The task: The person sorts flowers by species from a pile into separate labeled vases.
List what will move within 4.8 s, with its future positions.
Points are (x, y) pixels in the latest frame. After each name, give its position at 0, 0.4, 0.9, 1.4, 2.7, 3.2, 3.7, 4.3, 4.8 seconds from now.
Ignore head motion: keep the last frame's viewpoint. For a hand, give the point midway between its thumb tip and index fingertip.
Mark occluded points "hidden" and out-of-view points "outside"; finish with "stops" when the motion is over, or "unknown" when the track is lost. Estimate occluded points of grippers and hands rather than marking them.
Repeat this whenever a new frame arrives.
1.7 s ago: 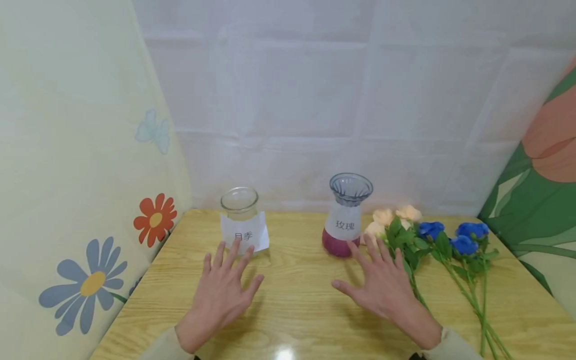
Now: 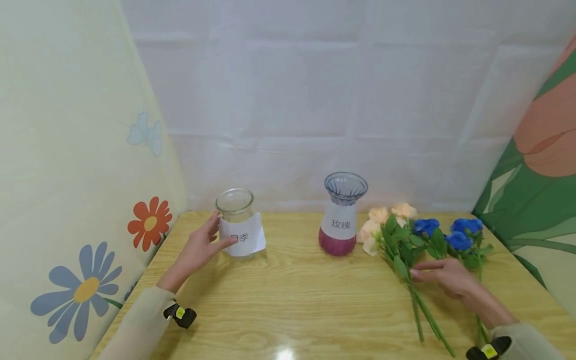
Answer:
small peach rose with dark leaves: (402, 240) (402, 240) (402, 240) (405, 240) (413, 245) (413, 244) (407, 242) (391, 231) (359, 224)
left hand: (218, 222) (224, 222) (228, 225) (228, 228) stops
right hand: (403, 270) (399, 272) (401, 273) (403, 275) (405, 264) (401, 262) (388, 259) (363, 253) (331, 248)

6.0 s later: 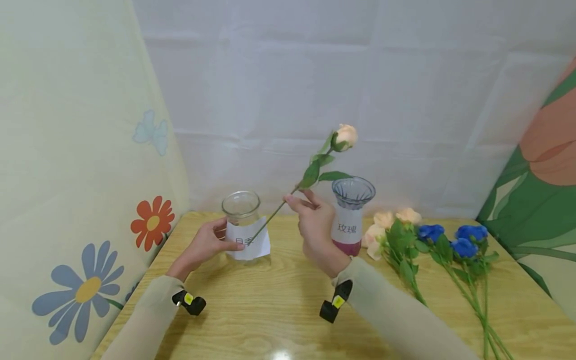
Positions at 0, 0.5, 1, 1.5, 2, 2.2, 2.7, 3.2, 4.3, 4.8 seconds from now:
small peach rose with dark leaves: (310, 176) (306, 152) (276, 155) (246, 168) (243, 188) stops
right hand: (283, 191) (280, 163) (254, 173) (237, 190) (241, 194) (254, 201) (298, 256) (356, 271) (405, 276) (399, 278)

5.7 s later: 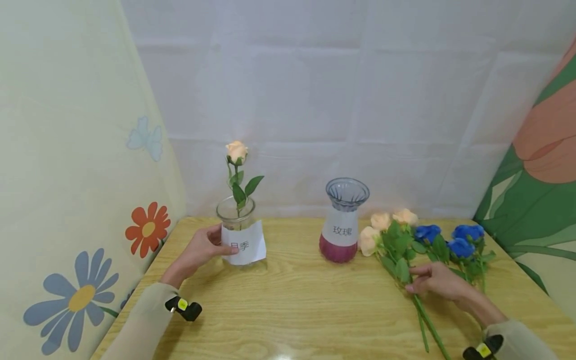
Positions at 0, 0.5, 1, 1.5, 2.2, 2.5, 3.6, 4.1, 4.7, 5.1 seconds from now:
large peach rose with light leaves: (400, 269) (405, 267) (409, 266) (407, 264) (404, 259) (403, 256) (349, 244) (313, 233) (289, 194) (284, 169)
right hand: (399, 280) (403, 277) (406, 278) (400, 276) (395, 271) (388, 267) (329, 259) (297, 251) (276, 207) (269, 181)

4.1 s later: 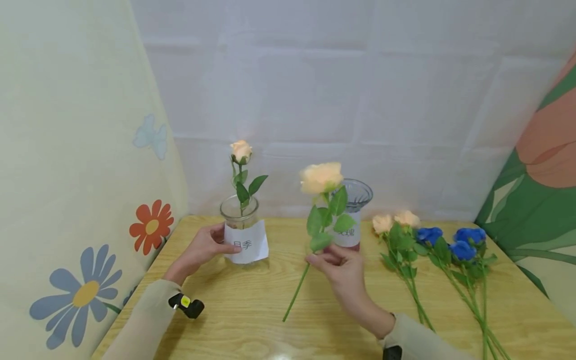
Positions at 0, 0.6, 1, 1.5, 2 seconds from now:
large peach rose with light leaves: (321, 232) (298, 194) (293, 170) (283, 138) (259, 149)
right hand: (300, 251) (280, 207) (273, 181) (263, 150) (244, 164)

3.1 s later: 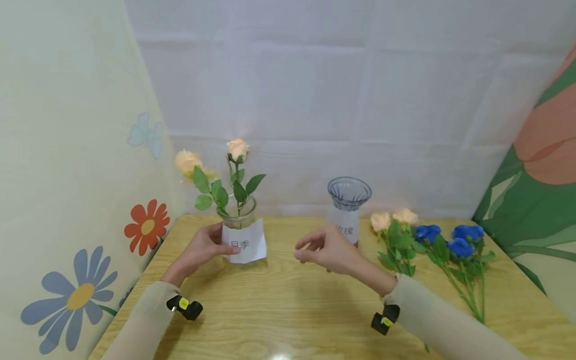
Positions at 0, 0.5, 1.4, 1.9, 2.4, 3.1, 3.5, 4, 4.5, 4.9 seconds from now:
right hand: (286, 251) (349, 267) (397, 274) (390, 274) (390, 272) (388, 270) (389, 267) (387, 269) (383, 267) (377, 262)

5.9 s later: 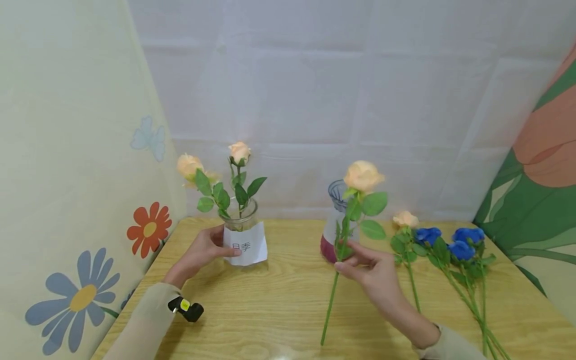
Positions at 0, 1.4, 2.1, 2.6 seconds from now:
peach rose with long leafy stem: (344, 239) (286, 211) (283, 141) (276, 140)
right hand: (331, 251) (272, 227) (266, 155) (260, 152)

